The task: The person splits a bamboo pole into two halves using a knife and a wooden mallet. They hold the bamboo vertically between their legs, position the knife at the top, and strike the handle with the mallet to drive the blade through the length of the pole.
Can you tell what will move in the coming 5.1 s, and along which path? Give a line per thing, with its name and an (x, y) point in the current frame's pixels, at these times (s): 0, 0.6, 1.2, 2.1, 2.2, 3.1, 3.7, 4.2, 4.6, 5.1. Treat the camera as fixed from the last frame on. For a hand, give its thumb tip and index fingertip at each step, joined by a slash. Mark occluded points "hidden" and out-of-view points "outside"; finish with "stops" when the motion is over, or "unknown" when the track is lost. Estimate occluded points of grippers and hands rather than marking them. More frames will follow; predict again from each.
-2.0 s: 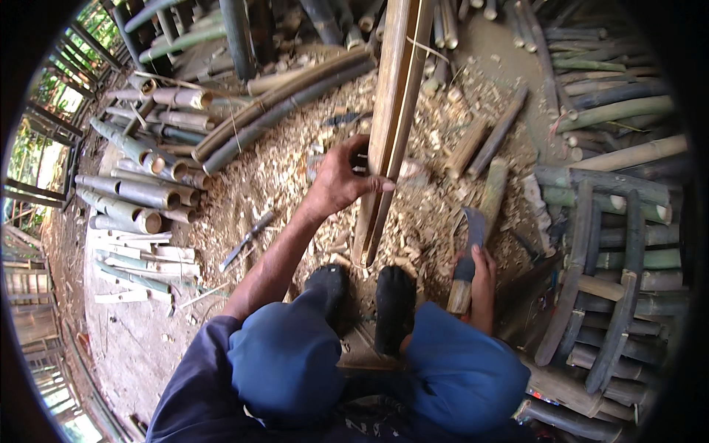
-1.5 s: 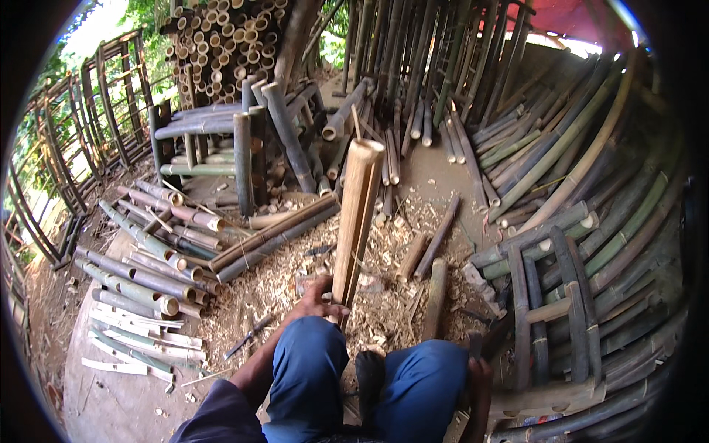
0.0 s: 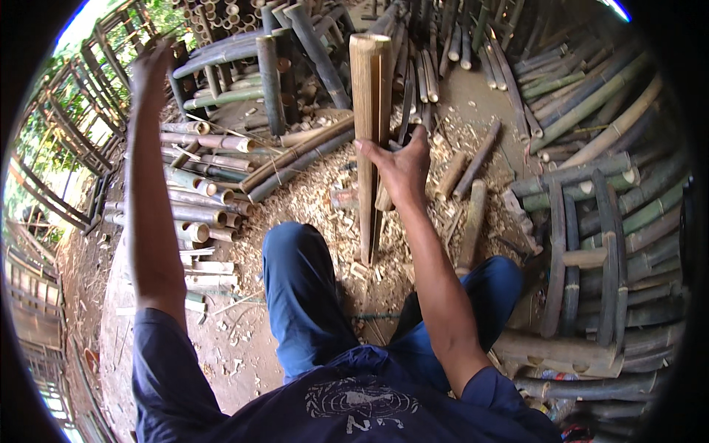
slotted tan bamboo pole: (371, 150) (368, 144) (362, 143) (368, 146) (368, 144) (346, 158) (346, 169) (340, 154) (352, 136) (361, 145)
curved knife with wooden handle: (399, 144) (418, 164) (412, 131) (418, 138) (415, 152) (391, 236) (405, 280) (415, 278) (433, 171) (393, 121)
left hand: (173, 44)/(158, 40) (360, 43)/(360, 33) (351, 43)/(354, 36) (366, 38)/(366, 35) (360, 34)/(363, 34) (308, 40)/(310, 42) (298, 54)/(299, 53) (316, 74)/(301, 57) (332, 49)/(327, 39) (348, 48)/(353, 46)
right hand: (356, 144)/(413, 128) (422, 144)/(413, 142) (410, 99)/(391, 99) (415, 113)/(399, 113) (410, 127)/(394, 127) (389, 225)/(380, 224) (401, 273)/(394, 273) (408, 269)/(400, 268) (425, 171)/(419, 138) (412, 145)/(385, 88)

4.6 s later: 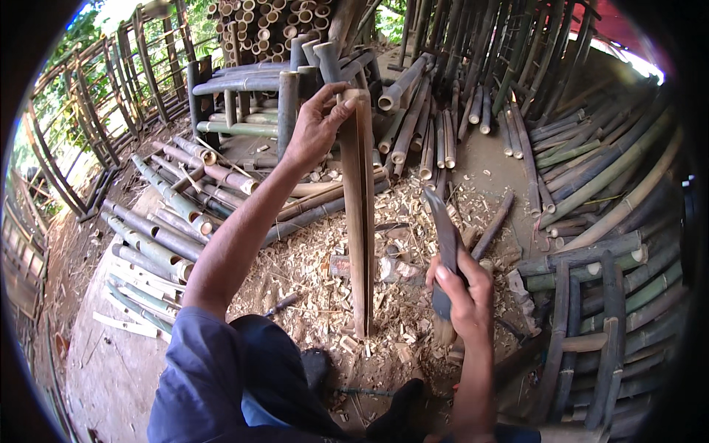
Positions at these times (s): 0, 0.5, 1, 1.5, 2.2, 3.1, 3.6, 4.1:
slotted tan bamboo pole: (359, 210) (370, 234) (380, 241) (383, 247) (383, 243) (382, 237) (373, 228) (356, 217)
curved knife with wooden handle: (446, 271) (415, 216) (440, 217) (422, 268) (438, 254) (401, 284) (389, 292) (364, 299)
left hand: (353, 103)/(350, 89) (376, 110)/(381, 107) (403, 119)/(403, 111) (413, 125)/(413, 117) (406, 119)/(410, 113) (402, 113)/(399, 104) (393, 206)/(378, 174) (362, 161)/(355, 162)
right hand: (437, 270)/(436, 230) (430, 244)/(416, 176) (441, 236)/(437, 168) (433, 286)/(430, 225) (449, 286)/(445, 220) (410, 303)/(410, 258) (396, 310)/(393, 266) (372, 312)/(369, 279)

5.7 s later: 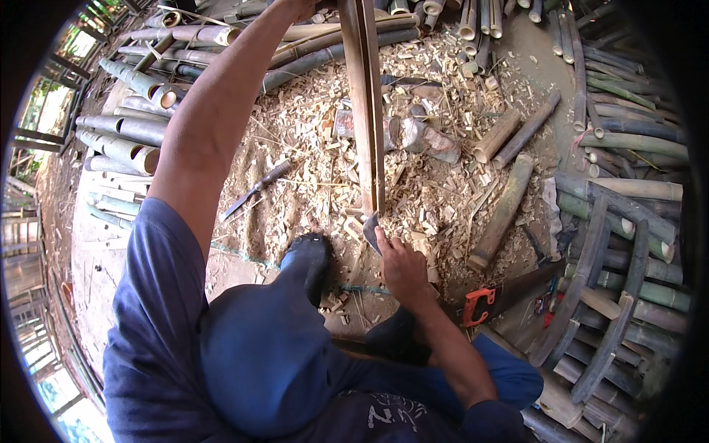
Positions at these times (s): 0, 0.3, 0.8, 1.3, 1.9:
slotted tan bamboo pole: (364, 89) (362, 86) (362, 90) (352, 51) (514, 92)
curved knife with wooden handle: (379, 244) (393, 248) (392, 234) (426, 206) hidden
left hand: outside outside outside (354, 49)/(336, 24) (473, 125)/(430, 63)
right hand: (387, 258)/(384, 225) (392, 233)/(383, 227) (390, 237)/(393, 240) (421, 215)/(434, 202) (414, 193)/(441, 181)

